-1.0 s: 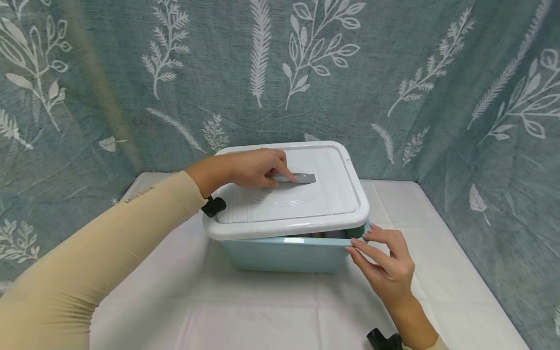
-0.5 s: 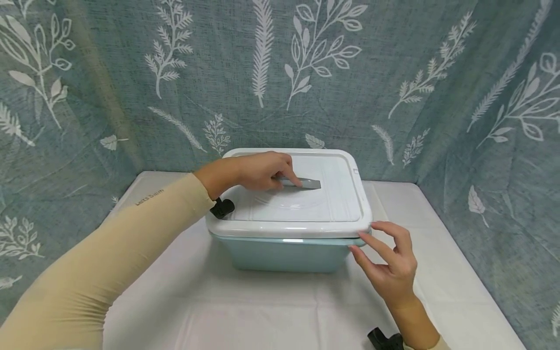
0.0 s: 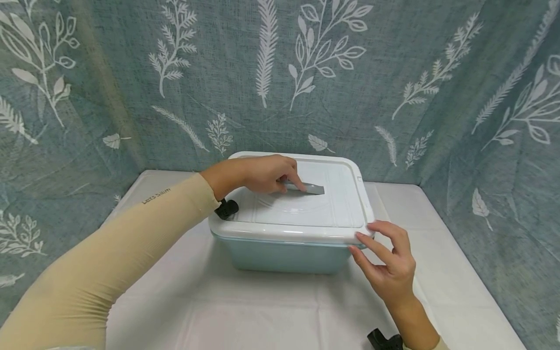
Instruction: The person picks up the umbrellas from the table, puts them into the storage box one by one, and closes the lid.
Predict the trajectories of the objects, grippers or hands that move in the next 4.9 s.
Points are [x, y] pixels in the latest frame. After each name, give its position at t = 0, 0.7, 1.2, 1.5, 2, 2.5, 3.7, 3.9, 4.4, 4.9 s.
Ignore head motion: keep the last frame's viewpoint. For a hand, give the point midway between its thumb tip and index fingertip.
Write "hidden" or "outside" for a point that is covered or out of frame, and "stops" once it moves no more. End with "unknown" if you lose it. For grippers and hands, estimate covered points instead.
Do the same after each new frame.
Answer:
left hand: [285, 192] [286, 197] [285, 199] [284, 199] [276, 196] [264, 192] [226, 185] [227, 185] unknown

